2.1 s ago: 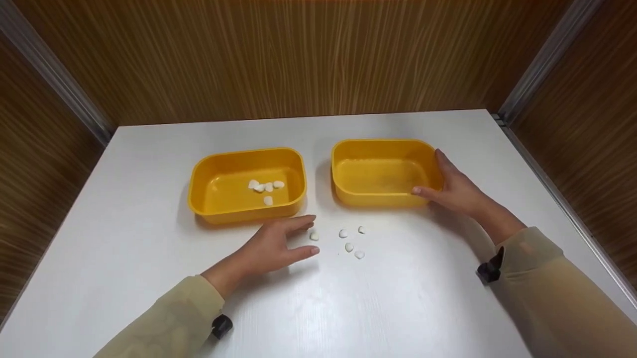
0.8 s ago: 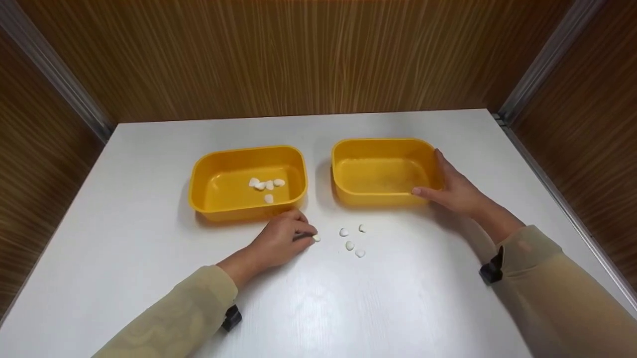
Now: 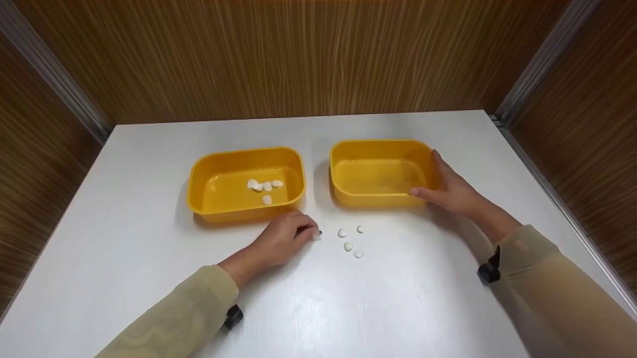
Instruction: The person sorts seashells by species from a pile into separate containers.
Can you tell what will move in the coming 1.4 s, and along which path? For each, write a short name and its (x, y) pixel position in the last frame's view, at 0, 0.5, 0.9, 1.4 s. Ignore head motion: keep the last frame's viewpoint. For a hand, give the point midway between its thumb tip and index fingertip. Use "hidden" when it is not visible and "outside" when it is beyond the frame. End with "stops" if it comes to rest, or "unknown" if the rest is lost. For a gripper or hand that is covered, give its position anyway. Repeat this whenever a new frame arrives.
small white and purple seashell: (317, 234) (340, 185) (359, 161) (361, 180)
left hand: (323, 230) (348, 186) (365, 160) (374, 156)

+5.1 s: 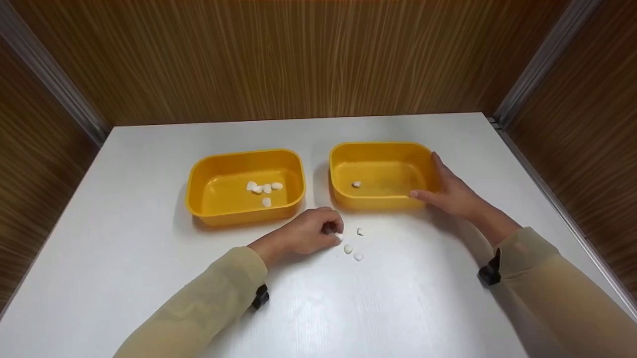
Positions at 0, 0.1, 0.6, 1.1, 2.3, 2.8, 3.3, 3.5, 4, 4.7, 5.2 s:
small white and purple seashell: (339, 237) (339, 237) (339, 236) (350, 213) (374, 170) (378, 176) stops
left hand: (345, 235) (345, 235) (347, 237) (357, 213) (381, 168) (384, 172) (372, 206) (366, 223) (358, 243) stops

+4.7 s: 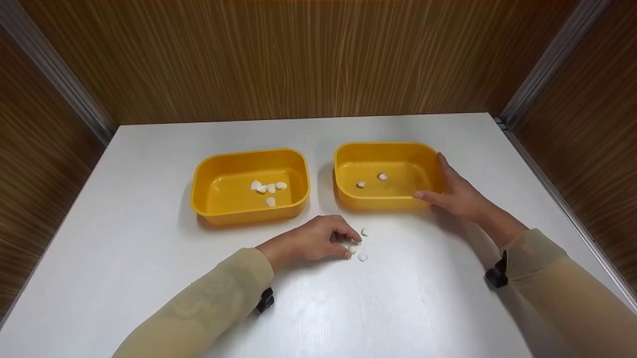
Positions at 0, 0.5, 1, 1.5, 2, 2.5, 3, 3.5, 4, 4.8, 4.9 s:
small white and purple seashell: (352, 249) (352, 249) (352, 249) (353, 250) (352, 248) (350, 244) (354, 223) (361, 179) (363, 172) (387, 189) (387, 189)
left hand: (361, 247) (360, 247) (360, 248) (359, 249) (357, 249) (355, 245) (362, 224) (367, 180) (371, 173) (379, 194) (379, 205)

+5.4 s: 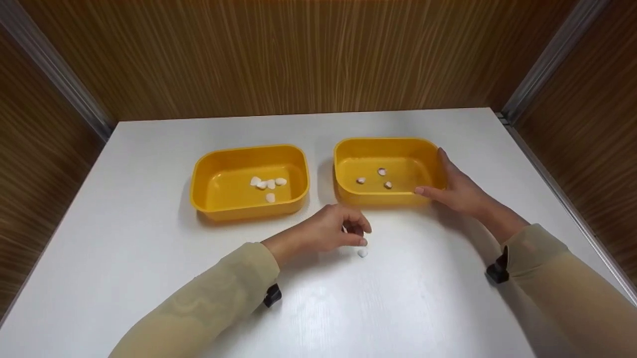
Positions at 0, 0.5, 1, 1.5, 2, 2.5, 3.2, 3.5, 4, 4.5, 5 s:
small white seashell: (362, 253) (362, 253) (364, 251) (364, 252) (365, 253) (363, 253) (361, 252) (359, 251) (359, 246) (363, 226) (370, 180)
left hand: (373, 236) (370, 250) (370, 250) (370, 250) (370, 252) (367, 252) (365, 252) (366, 252) (367, 247) (370, 225) (378, 182)

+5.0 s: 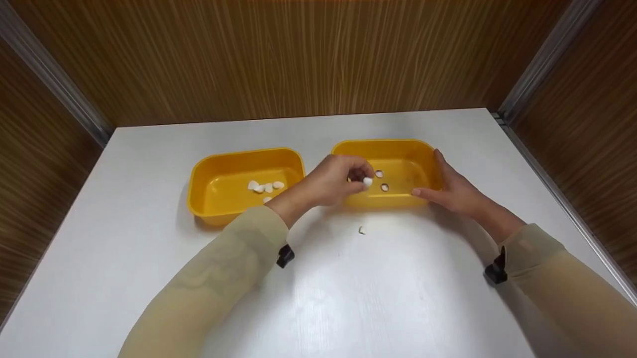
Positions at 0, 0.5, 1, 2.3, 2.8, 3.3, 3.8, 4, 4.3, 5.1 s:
left hand: (375, 184) (378, 170) (379, 176) (368, 232) stops

